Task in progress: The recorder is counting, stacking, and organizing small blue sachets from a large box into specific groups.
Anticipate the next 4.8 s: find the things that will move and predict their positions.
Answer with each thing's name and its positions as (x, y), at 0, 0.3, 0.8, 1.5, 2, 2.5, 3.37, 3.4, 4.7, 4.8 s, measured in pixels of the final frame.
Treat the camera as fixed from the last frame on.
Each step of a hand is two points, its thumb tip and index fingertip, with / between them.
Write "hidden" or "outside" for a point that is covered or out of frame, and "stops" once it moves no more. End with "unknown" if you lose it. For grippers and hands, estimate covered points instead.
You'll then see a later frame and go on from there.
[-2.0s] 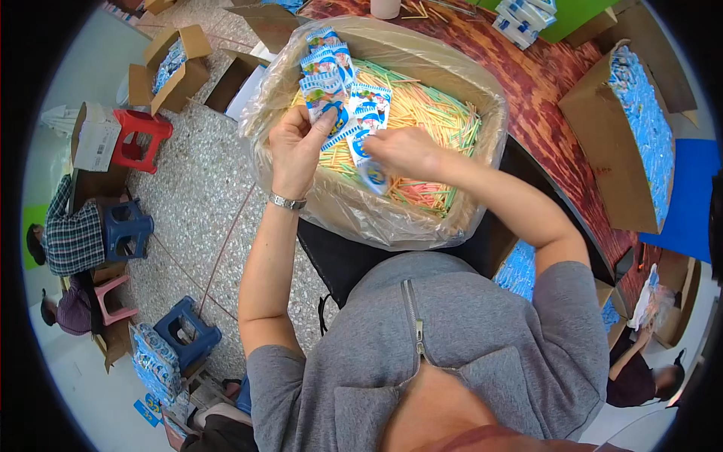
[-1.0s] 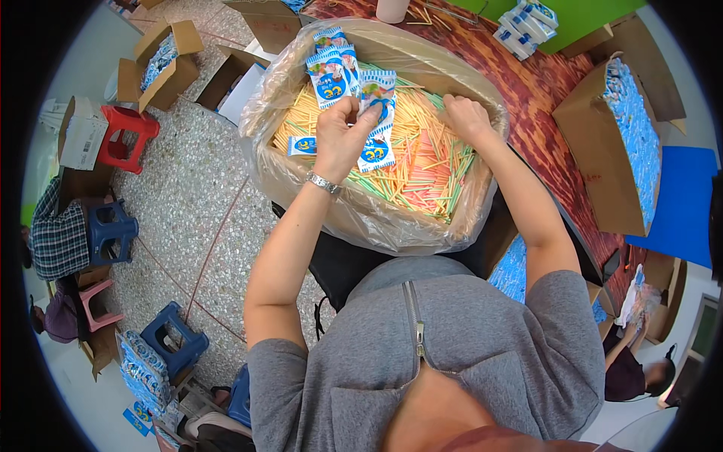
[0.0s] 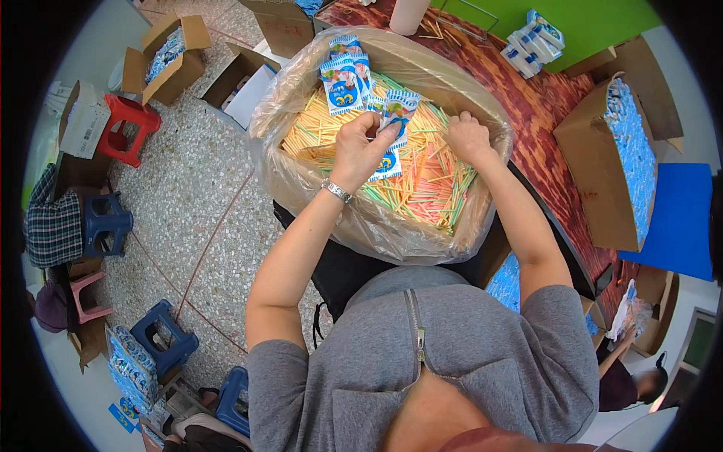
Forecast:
blue and white sachet: (398, 115) (401, 115) (412, 93) (450, 111) (384, 115) (424, 82) (414, 123) (413, 124) (379, 100) (360, 84)
bunch of colorful candy sticks: hidden hidden (446, 104) (447, 170) (432, 116) (436, 163) (431, 109) (430, 109) hidden hidden
left hand: (396, 127)/(383, 136) (399, 126)/(386, 136) (404, 93)/(405, 101) (439, 108)/(439, 109) (370, 109)/(385, 107) (392, 74)/(397, 69) (408, 133)/(383, 133) (408, 133)/(384, 133) (367, 129)/(348, 92) (337, 125)/(321, 95)
right hand: (452, 132)/(459, 124) (452, 129)/(454, 126) (451, 117)/(454, 118) (425, 143)/(417, 154) (421, 105)/(413, 113) (418, 150)/(409, 156) (428, 126)/(412, 86) (426, 126)/(410, 84) (384, 90)/(380, 82) (367, 76)/(366, 73)

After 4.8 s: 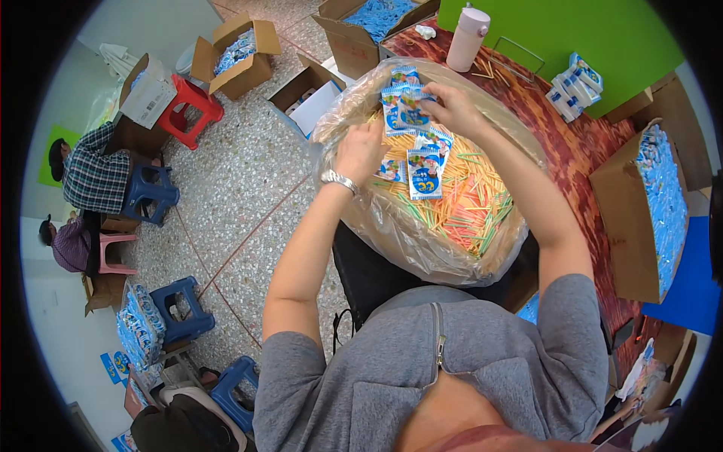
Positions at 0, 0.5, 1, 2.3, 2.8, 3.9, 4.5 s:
blue and white sachet: (413, 108) (398, 120) stops
blue and white sachet: (391, 169) (390, 160) (421, 171) (445, 153) (444, 155) (448, 157) (452, 156)
left hand: (391, 144)/(380, 114) (375, 177)/(365, 163) (400, 145)/(400, 144) (442, 161)/(417, 166) (441, 161)/(419, 168) (446, 164)/(421, 169) (451, 165)/(426, 170)
right hand: (422, 103)/(421, 101) (404, 172)/(392, 156) (437, 133)/(425, 126) (488, 181)/(480, 181) (490, 186)/(483, 185) (514, 204)/(504, 189) (511, 211)/(506, 200)

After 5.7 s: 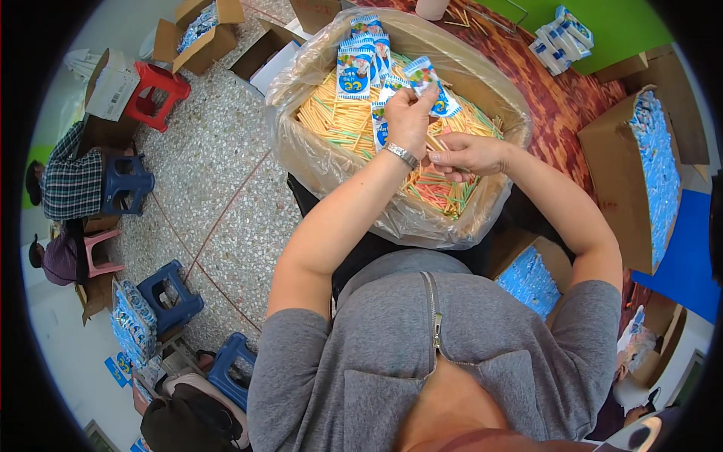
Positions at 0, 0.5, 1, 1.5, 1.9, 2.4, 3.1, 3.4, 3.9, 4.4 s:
blue and white sachet: (430, 88) (382, 62) (378, 79) (387, 84) (417, 91) (410, 98) (395, 104) (399, 104) (381, 84) (348, 81)
bunch of colorful candy sticks: (443, 151) (440, 133) (451, 104) (439, 97) (431, 154) (457, 86) (425, 98) hidden hidden hidden
left hand: (433, 86)/(430, 97) (394, 65)/(381, 80) (388, 84)/(373, 100) (397, 90)/(382, 104) (427, 93)/(409, 106) (412, 117)/(389, 115) (408, 122)/(391, 116) (413, 124)/(400, 112) (392, 102)/(384, 90) (338, 77)/(330, 74)
right hand: (429, 155)/(437, 170) (430, 139)/(443, 141) (445, 123)/(451, 116) (443, 104)/(448, 99) (419, 136)/(428, 157) (450, 105)/(444, 87) (433, 114)/(415, 81) (440, 128)/(420, 82) (404, 89)/(396, 73) (393, 113)/(405, 99)

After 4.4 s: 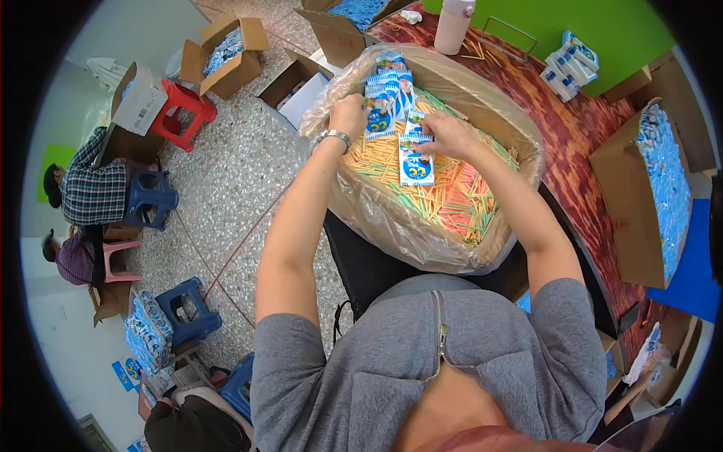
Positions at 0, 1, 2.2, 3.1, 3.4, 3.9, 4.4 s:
blue and white sachet: (417, 162) (435, 135) (446, 145) (449, 154) (448, 149) (439, 130) (452, 124)
bunch of colorful candy sticks: hidden hidden hidden hidden (462, 209) (466, 190) (461, 184)
left hand: (368, 110)/(361, 107) (416, 129)/(406, 129) (434, 154)/(429, 153) (440, 170)/(419, 170) (442, 167)/(422, 168) (446, 131)/(444, 140) (455, 134)/(445, 143)
right hand: (419, 146)/(430, 133) (439, 113)/(437, 106) (450, 131)/(444, 120) (483, 218)/(481, 215) (481, 221)/(476, 217) (461, 199)/(470, 212) (447, 187)/(456, 206)

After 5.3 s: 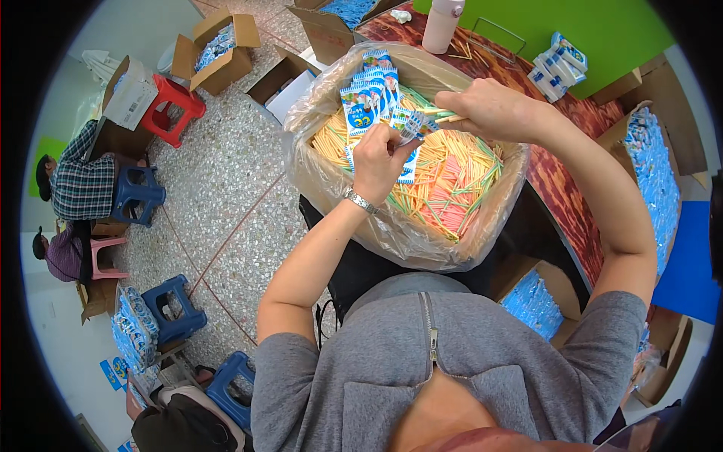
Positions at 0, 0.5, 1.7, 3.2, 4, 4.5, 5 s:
blue and white sachet: (411, 124) (406, 127) (366, 105) (363, 114) stops
blue and white sachet: (351, 156) (351, 156) (351, 156) (415, 133) (410, 144) stops
left hand: (417, 145)/(396, 145) (412, 144)/(394, 144) (364, 114)/(359, 109) (408, 133)/(415, 137) (408, 160)/(390, 165) stops
right hand: (447, 130)/(454, 109) (447, 131)/(458, 119) (400, 98)/(395, 85) (413, 112)/(416, 115) (482, 177)/(480, 170) (485, 196)/(481, 189) (496, 175)/(493, 172)

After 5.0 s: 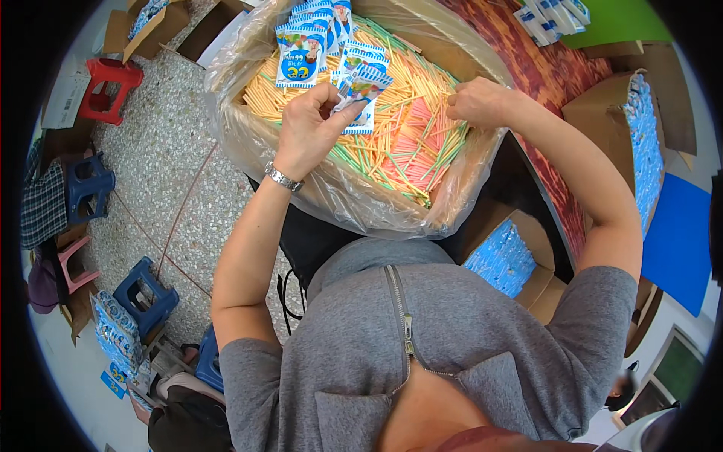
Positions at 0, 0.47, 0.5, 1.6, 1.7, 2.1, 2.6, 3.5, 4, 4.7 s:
blue and white sachet: (364, 88) (365, 89) (365, 89) (358, 85) (360, 83) (358, 75) (370, 73) (306, 51) (345, 52) (395, 59)
bunch of colorful candy sticks: hidden hidden hidden hidden hidden (450, 118) (421, 148) (400, 108) (393, 100) (409, 129)
left hand: (360, 109)/(338, 114) (358, 110)/(342, 113) (358, 111)/(343, 113) (358, 105)/(334, 112) (360, 105)/(337, 113) (355, 95)/(336, 105) (370, 62)/(373, 67) (321, 56)/(324, 52) unknown
right hand: (472, 120)/(469, 116) (472, 120)/(470, 120) (473, 120)/(470, 121) (474, 138)/(469, 129) (472, 139)/(468, 130) (468, 120)/(469, 112) (398, 131)/(403, 151) (402, 117)/(413, 99) (403, 113)/(402, 105) (386, 121)/(388, 141)

